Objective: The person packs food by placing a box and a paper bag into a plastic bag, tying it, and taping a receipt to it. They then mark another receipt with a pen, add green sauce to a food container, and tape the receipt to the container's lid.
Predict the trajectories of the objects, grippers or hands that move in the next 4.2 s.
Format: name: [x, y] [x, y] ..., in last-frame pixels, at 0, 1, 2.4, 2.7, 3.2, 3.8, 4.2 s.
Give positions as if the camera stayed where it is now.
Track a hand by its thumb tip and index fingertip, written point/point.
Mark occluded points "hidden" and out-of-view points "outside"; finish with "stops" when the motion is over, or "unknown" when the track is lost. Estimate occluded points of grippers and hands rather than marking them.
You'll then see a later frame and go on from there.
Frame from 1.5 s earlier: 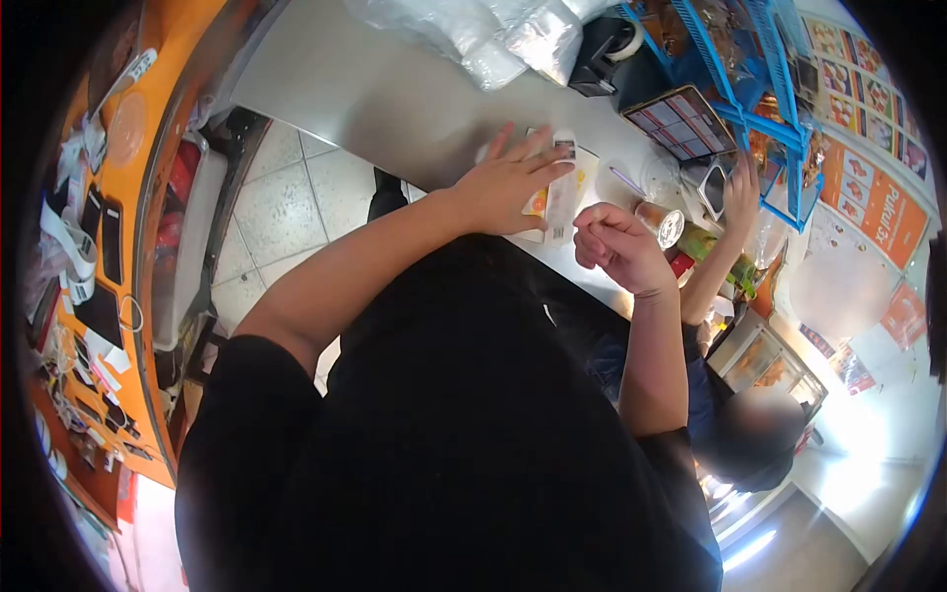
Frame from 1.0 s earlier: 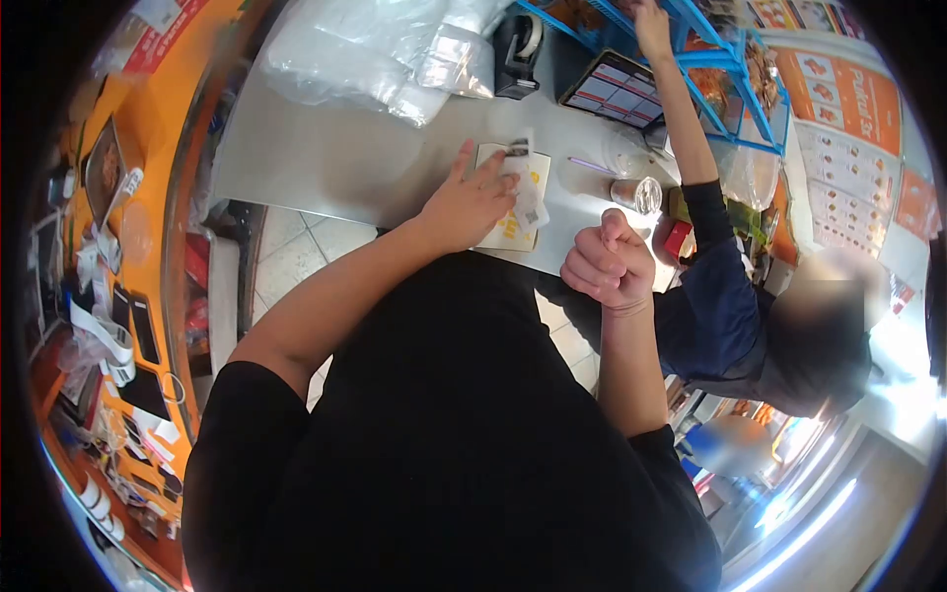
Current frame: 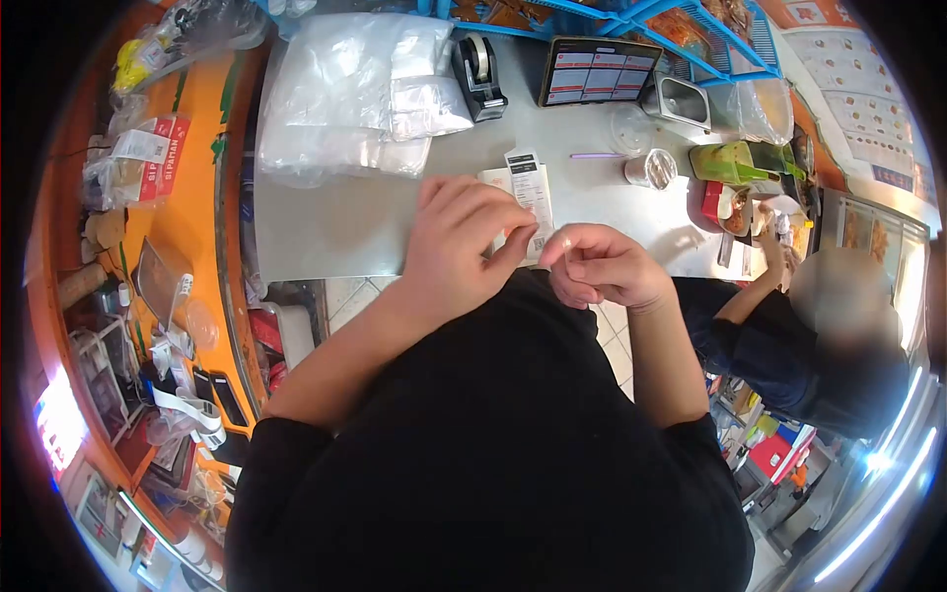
cream, yellow and green food box: [515, 200] [517, 217] [391, 240] [386, 244] [391, 234] stops
printed paper receipt: [527, 195] [522, 208] [379, 232] [379, 232] [396, 228] stops
purple pen: [595, 155] [595, 155] [604, 156] [556, 175] [705, 200] [663, 214] [587, 164]
red and cream Si Paman meal box: [731, 207] [731, 207] [731, 207] [731, 207] [698, 210] [649, 223] [541, 182]
printed paper receipt: [725, 252] [725, 252] [725, 252] [725, 252] [725, 252] [632, 250] [577, 251]
left hand: [531, 227]/[523, 216] [519, 233]/[518, 180] [375, 262]/[349, 219] [395, 257]/[352, 218] [633, 300]/[643, 291] [644, 292]/[651, 262] [568, 265]/[572, 230]
right hand: [574, 262]/[540, 255] [522, 215]/[541, 231] [584, 165]/[588, 156] [557, 191]/[554, 178] [714, 203]/[713, 198] [668, 214]/[669, 205] [587, 161]/[589, 160]

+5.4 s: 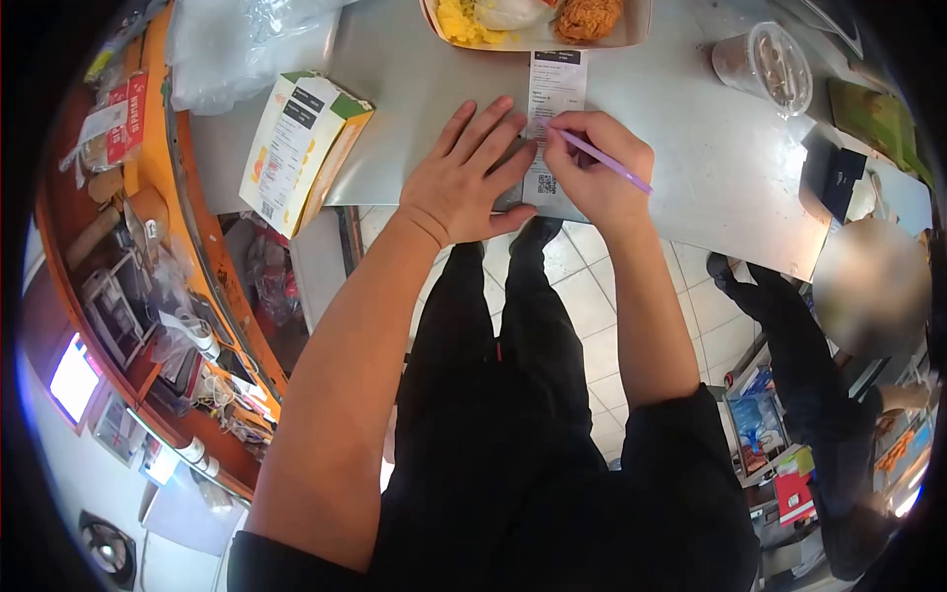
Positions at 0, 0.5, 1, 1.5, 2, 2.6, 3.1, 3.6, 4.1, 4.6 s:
purple pen: [599, 157] [611, 171] [597, 183] [593, 195] [592, 203] [733, 184] [717, 99] stops
red and cream Si Paman meal box: [533, 18] [533, 18] [533, 18] [533, 18] [533, 18] [533, 18] outside [546, 32] [550, 40] [505, 41]
printed paper receipt: [555, 121] [555, 122] [557, 121] [555, 120] [556, 120] [563, 163] stops
left hand: [526, 203]/[534, 146] [526, 203]/[526, 147] [525, 202]/[518, 152] [522, 205]/[518, 153] [519, 203]/[517, 155] [524, 202]/[517, 150] outside [518, 44]/outside [490, 8]/outside [472, 18]/[434, 4]
right hand: [551, 124]/[558, 114] [557, 133]/[565, 125] [551, 138]/[558, 131] [556, 149]/[564, 142] [553, 148]/[558, 144] [734, 171]/[754, 155] unknown

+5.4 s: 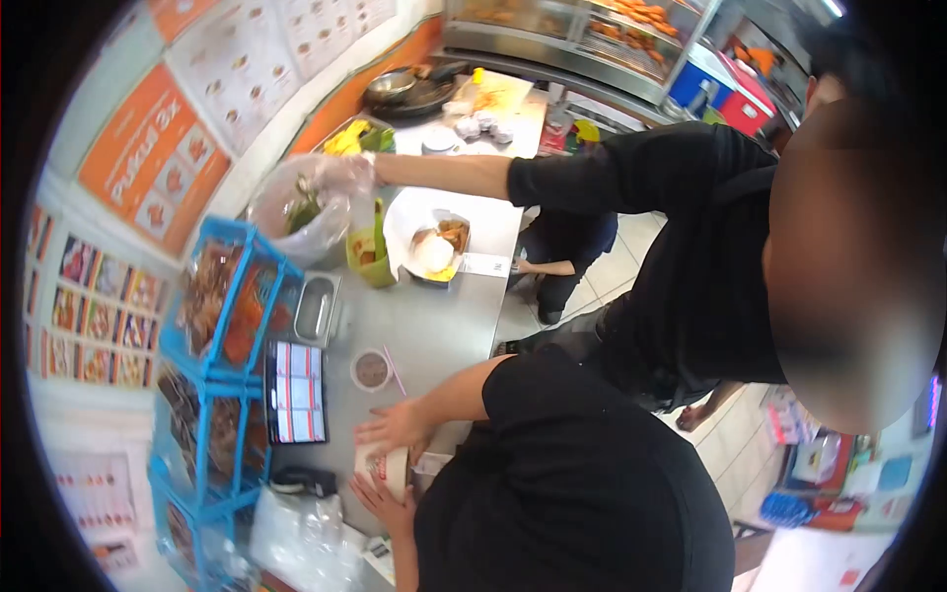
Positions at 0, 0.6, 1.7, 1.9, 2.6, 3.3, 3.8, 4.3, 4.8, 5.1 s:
red and cream Si Paman meal box: [383, 469] [388, 451] [384, 449] [383, 457] [377, 458] [383, 454] [387, 448] [382, 449] [402, 493] [396, 507]
printed paper receipt: [432, 463] [432, 463] [432, 463] [432, 463] [432, 463] [432, 463] [432, 463] [440, 458] [429, 449] [382, 508]
left hand: [410, 482]/[371, 467] [391, 486]/[369, 468] [400, 479]/[370, 475] [400, 480]/[371, 476] [398, 479]/[369, 478] [399, 480]/[370, 477] [396, 481]/[369, 477] [397, 478]/[360, 468] [414, 503]/[381, 522] [403, 516]/[381, 519]
right hand: [412, 460]/[366, 451] [404, 443]/[366, 454] [400, 452]/[375, 451] [336, 486]/[326, 474] [328, 483]/[335, 474] [394, 460]/[414, 465] [413, 452]/[426, 441] [426, 452]/[422, 435] [418, 440]/[414, 434] [375, 487]/[371, 482]

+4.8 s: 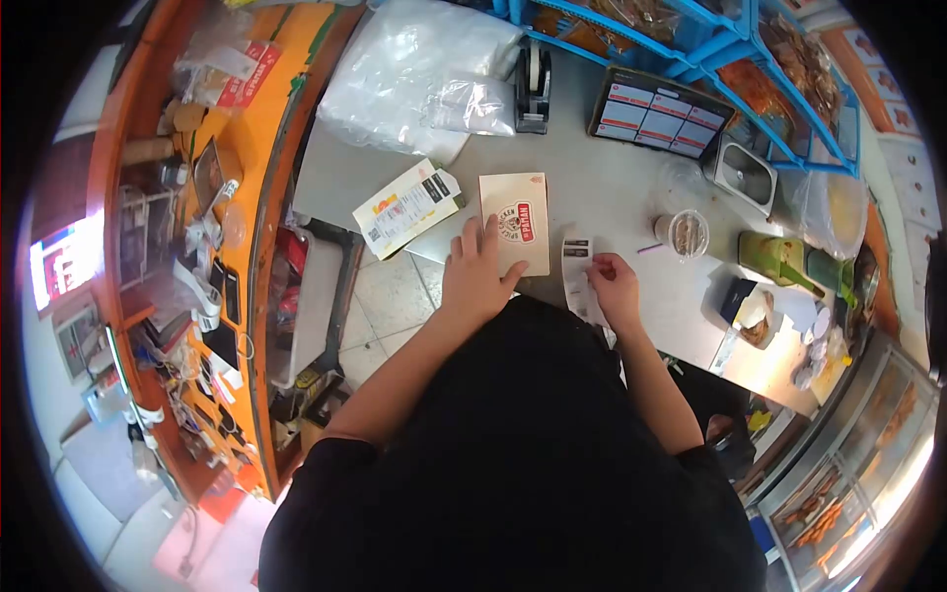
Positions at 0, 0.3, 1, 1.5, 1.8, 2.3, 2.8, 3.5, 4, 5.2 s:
red and cream Si Paman meal box: [515, 223] [500, 221] [506, 218] [508, 218] [509, 218] [516, 219] [513, 220] [499, 213] [505, 220] [523, 203]
printed paper receipt: [580, 278] [526, 226] [507, 224] [505, 224] [509, 224] [516, 226] [518, 231] [495, 225] [503, 231] [522, 220]
left hand: [523, 261]/[495, 210] [515, 255]/[516, 226] [508, 246]/[510, 219] [509, 248]/[511, 220] [509, 247]/[511, 219] [512, 249]/[518, 219] [512, 249]/[517, 219] [506, 240]/[496, 181] [508, 250]/[497, 180] [510, 268]/[557, 268]
right hand: [590, 264]/[595, 257] [549, 211]/[551, 202] [550, 129]/[553, 104] [536, 84]/[544, 101] [556, 133]/[551, 144] [546, 126]/[544, 145] [563, 128]/[557, 137] [488, 230]/[499, 252] [513, 219]/[550, 216] [663, 267]/[666, 273]

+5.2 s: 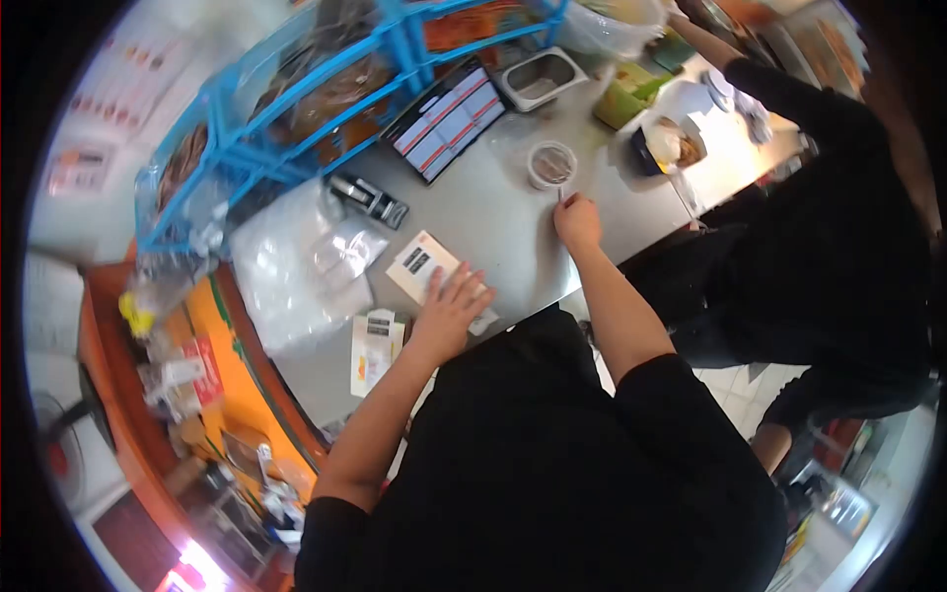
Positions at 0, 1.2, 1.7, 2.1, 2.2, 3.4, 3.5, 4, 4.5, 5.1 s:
purple pen: [561, 197] [688, 124] [647, 153] [679, 346] hidden hidden hidden [683, 273] [639, 231] [647, 242]
red and cream Si Paman meal box: [434, 277] [421, 261] stops
printed paper receipt: [444, 287] [415, 275] stops
dark meal box with white lid: [669, 145] [667, 156] [612, 171] stops
printed paper receipt: [685, 194] [688, 210] [631, 232] [622, 233] stops
plastic cup of iced drink: [552, 164] [552, 164] [552, 164] [549, 174] [540, 170] hidden hidden [496, 176] stops
left hand: [475, 323]/[500, 289] [683, 223]/[685, 201] [634, 248]/[630, 230] [619, 215]/[624, 197] [593, 192]/[594, 171] unknown
right hand: [572, 200]/[580, 200] [700, 142]/[697, 137] [652, 156]/[650, 151] [688, 348]/[685, 344] [674, 379]/[671, 377] unknown

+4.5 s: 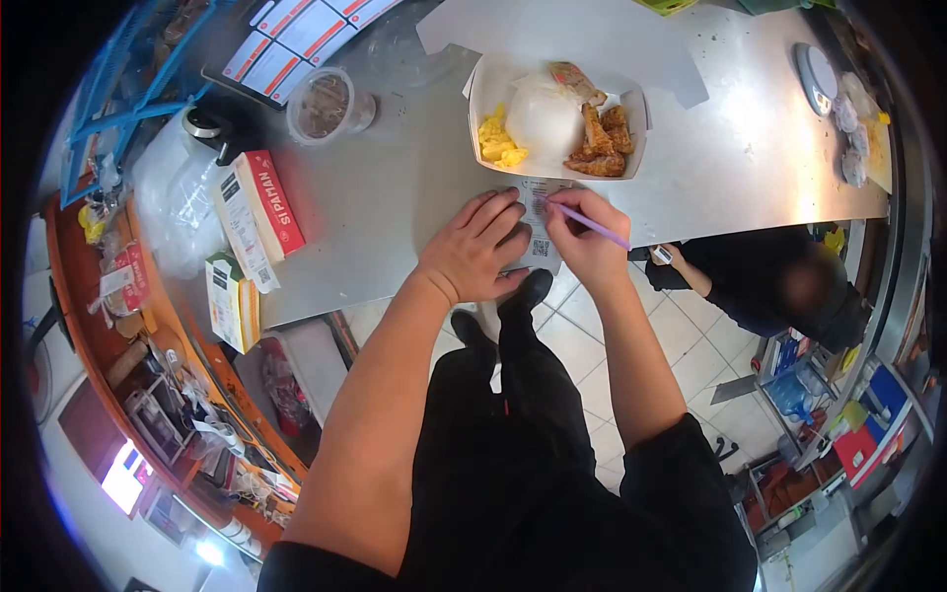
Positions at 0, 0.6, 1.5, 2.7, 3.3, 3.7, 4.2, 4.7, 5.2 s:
purple pen: [589, 223] [597, 247] [589, 250] [590, 255] [399, 108] stops
left hand: [520, 267]/[523, 232] [520, 268]/[524, 235] [518, 266]/[523, 234] [516, 268]/[525, 232] [521, 271]/[527, 228] [507, 257]/[516, 219] [366, 300]/[365, 293] [378, 311]/[379, 308] [359, 280]/[356, 272]
right hand: [549, 203]/[555, 196] [553, 215]/[560, 210] [549, 214]/[556, 210] [551, 221]/[558, 214] [724, 83]/[719, 104] unknown

